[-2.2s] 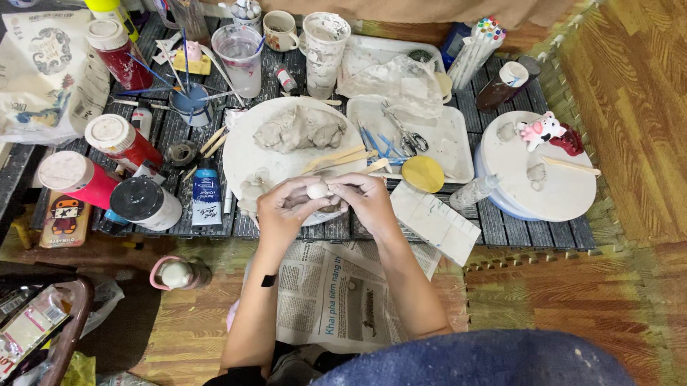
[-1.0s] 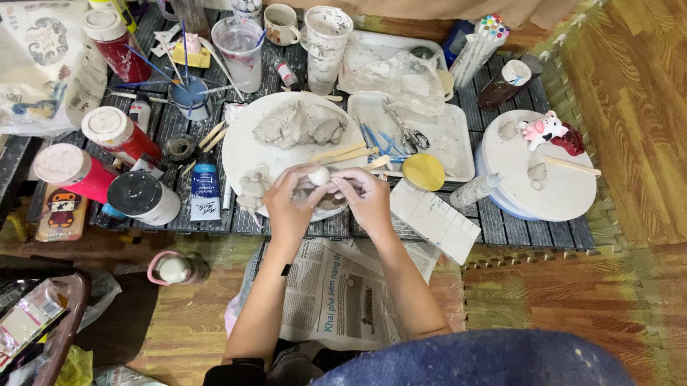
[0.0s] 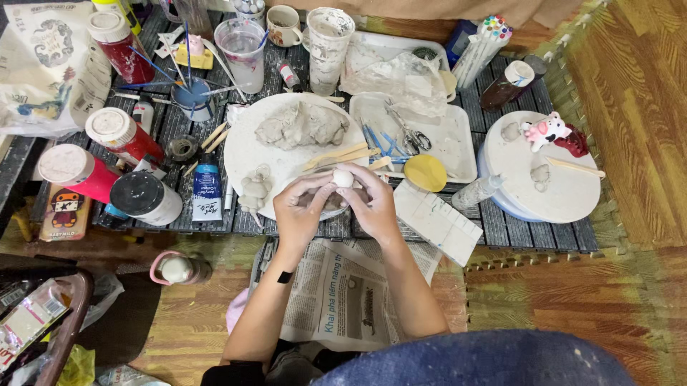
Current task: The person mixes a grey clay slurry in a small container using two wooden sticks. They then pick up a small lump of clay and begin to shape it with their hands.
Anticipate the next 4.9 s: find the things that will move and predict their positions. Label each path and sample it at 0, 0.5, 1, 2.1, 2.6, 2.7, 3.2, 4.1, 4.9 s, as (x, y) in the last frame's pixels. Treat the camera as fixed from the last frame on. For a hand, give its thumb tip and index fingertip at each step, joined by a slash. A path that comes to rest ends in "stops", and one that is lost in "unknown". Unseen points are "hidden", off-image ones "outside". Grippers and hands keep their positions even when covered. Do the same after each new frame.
white clay lump: (342, 178) (341, 180) (348, 173) (378, 197) (284, 171) (287, 176) (298, 192) (314, 209) (318, 213)
left hand: (331, 187)/(330, 177) (328, 184)/(325, 184) (333, 193)/(327, 176) (296, 201)/(292, 173) (291, 184)/(281, 160) (295, 189)/(285, 164) (303, 204)/(296, 177) (321, 216)/(318, 197) (323, 222)/(321, 203)
right hand: (341, 190)/(342, 167) (336, 191)/(342, 169) (348, 182)/(349, 161) (375, 200)/(374, 184) (355, 181)/(357, 159) (357, 179)/(358, 158) (370, 179)/(390, 155) (330, 212)/(332, 200) (344, 210)/(339, 207)

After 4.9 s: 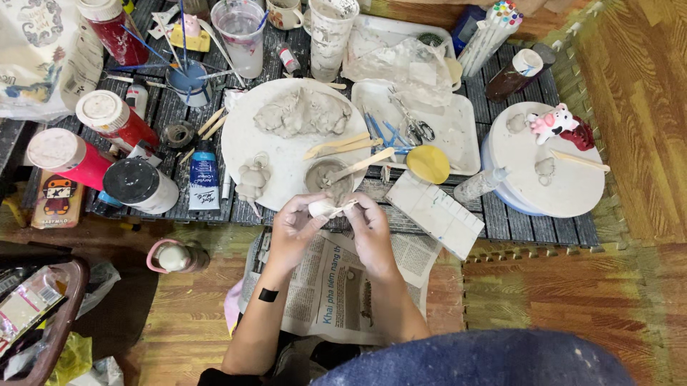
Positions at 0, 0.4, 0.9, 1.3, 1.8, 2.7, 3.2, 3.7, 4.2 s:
white clay lump: (321, 208) (323, 207) (322, 170) (322, 168) (326, 164) (321, 172) (309, 170) (322, 173) (332, 181)
smaller white clay piece: hidden hidden hidden (350, 167) (355, 169) (367, 163) (353, 171) (356, 173) (358, 175)
left hand: (326, 218)/(324, 198) (319, 213)/(321, 195) (329, 181)/(317, 166) (327, 178)/(314, 161) (323, 176)/(326, 148) (318, 185)/(311, 155) (313, 183)/(299, 158) (326, 185)/(320, 160) (330, 196)/(332, 169)
right hand: (348, 206)/(342, 201) (359, 205)/(349, 197) (347, 169)/(347, 160) (347, 168)/(342, 160) (354, 169)/(346, 162) (363, 161)/(359, 155) (360, 169)/(352, 158) (343, 176)/(341, 166) (353, 167)/(352, 163)

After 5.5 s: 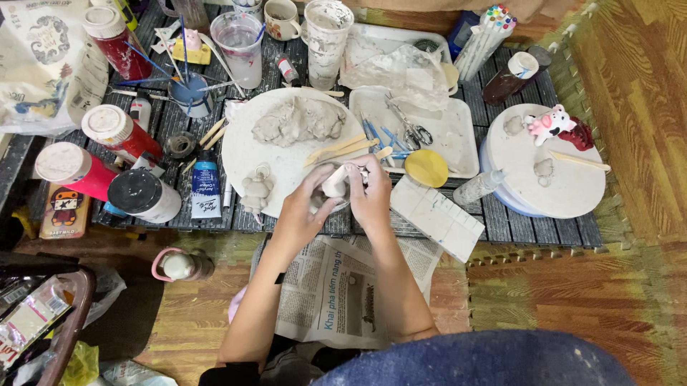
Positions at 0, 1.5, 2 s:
white clay lump: (335, 182) (297, 179) (286, 162)
smaller white clay piece: hidden (374, 186) (396, 200)
left hand: (338, 201)/(328, 167) (301, 173)/(305, 158) (297, 172)/(278, 137)
right hand: (349, 165)/(351, 166) (382, 179)/(375, 180) (405, 192)/(407, 198)

